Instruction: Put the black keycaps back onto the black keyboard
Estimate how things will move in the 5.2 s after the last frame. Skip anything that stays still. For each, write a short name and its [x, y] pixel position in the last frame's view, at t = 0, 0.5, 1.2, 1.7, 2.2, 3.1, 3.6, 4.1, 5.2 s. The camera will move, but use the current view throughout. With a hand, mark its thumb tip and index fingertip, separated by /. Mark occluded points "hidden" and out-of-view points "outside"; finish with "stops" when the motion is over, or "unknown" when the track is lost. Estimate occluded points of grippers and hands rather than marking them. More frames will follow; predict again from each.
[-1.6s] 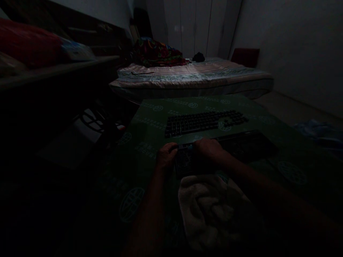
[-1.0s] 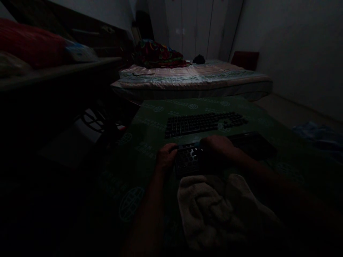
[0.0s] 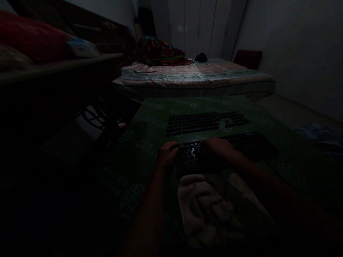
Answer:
small cleaning brush with blue bristles: [203, 147] [196, 149] [205, 148] [199, 151] [199, 148] [200, 164] [195, 155] [199, 155] [192, 157]
right hand: [205, 150]/[205, 150] [201, 153]/[200, 152] [206, 153]/[205, 153] [205, 156]/[205, 156] [202, 155]/[202, 155] [205, 170]/[205, 170] [200, 160]/[200, 160] [202, 160]/[204, 160] [195, 160]/[197, 160]

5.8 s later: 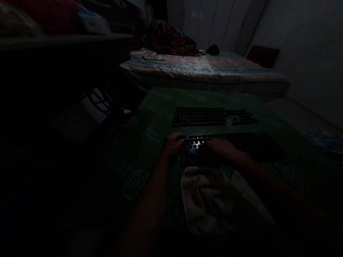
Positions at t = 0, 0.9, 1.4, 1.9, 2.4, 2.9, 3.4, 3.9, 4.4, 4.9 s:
small cleaning brush with blue bristles: [204, 146] [208, 147] [207, 155] [206, 150] [218, 146] [212, 147] [212, 149] [210, 144] [209, 145] [208, 141]
right hand: [204, 154]/[205, 154] [211, 150]/[209, 147] [214, 160]/[210, 157] [214, 155]/[211, 156] [222, 149]/[218, 146] [217, 152]/[214, 153] [217, 153]/[215, 153] [214, 148]/[212, 147] [213, 149]/[212, 150] [212, 144]/[211, 145]

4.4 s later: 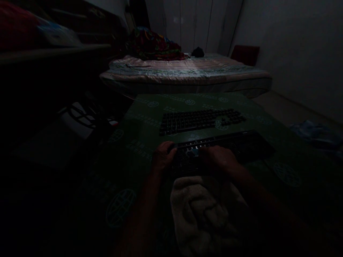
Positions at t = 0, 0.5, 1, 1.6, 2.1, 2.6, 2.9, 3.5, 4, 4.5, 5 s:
small cleaning brush with blue bristles: [198, 153] [197, 149] [190, 152] [201, 144] [192, 151] [197, 146] [195, 148] [203, 150] [202, 152] [194, 149] [198, 145]
right hand: [202, 157]/[202, 157] [201, 152]/[201, 152] [197, 155]/[196, 155] [205, 148]/[202, 145] [197, 155]/[197, 156] [201, 149]/[201, 150] [200, 151]/[200, 152] [205, 154]/[205, 156] [205, 154]/[204, 156] [200, 151]/[199, 152] [201, 147]/[202, 148]

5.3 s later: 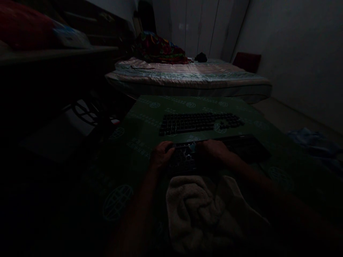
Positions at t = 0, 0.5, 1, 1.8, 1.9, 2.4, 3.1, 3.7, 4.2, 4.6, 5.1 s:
small cleaning brush with blue bristles: [195, 148] [197, 152] [206, 146] [203, 149] [203, 151] [204, 148] [198, 152] [210, 148] [204, 150] [204, 150] [199, 150]
right hand: [200, 151]/[199, 151] [204, 155]/[203, 155] [210, 147]/[209, 147] [207, 153]/[206, 154] [206, 154]/[206, 155] [209, 150]/[208, 149] [206, 155]/[206, 154] [214, 152]/[213, 152] [209, 154]/[209, 154] [210, 155]/[209, 155] [205, 154]/[204, 153]

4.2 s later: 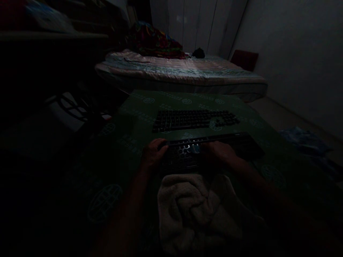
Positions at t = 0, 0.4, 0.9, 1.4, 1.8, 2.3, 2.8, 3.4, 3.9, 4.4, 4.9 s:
small cleaning brush with blue bristles: [199, 148] [198, 149] [194, 148] [198, 154] [197, 151] [207, 149] [204, 160] [203, 156] [205, 156] [201, 145] [206, 152]
right hand: [204, 153]/[203, 153] [204, 154]/[203, 153] [200, 153]/[198, 152] [205, 159]/[202, 157] [203, 155]/[200, 152] [211, 155]/[207, 151] [211, 163]/[209, 161] [211, 161]/[207, 157] [211, 159]/[208, 157] [205, 149]/[204, 148] [213, 156]/[211, 156]

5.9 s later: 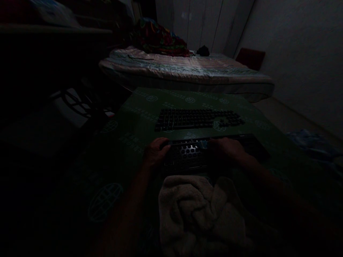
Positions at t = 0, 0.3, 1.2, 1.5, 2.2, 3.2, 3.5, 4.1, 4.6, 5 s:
small cleaning brush with blue bristles: [207, 144] [208, 146] [214, 150] [214, 145] [219, 138] [213, 152] [210, 148] [219, 143] [225, 145] [208, 142]
right hand: [212, 149]/[211, 149] [213, 151]/[213, 153] [221, 154]/[218, 152] [219, 149]/[216, 147] [221, 141]/[219, 140] [218, 155]/[217, 155] [217, 152]/[214, 148] [226, 150]/[220, 143] [234, 151]/[227, 144] [215, 146]/[212, 143]

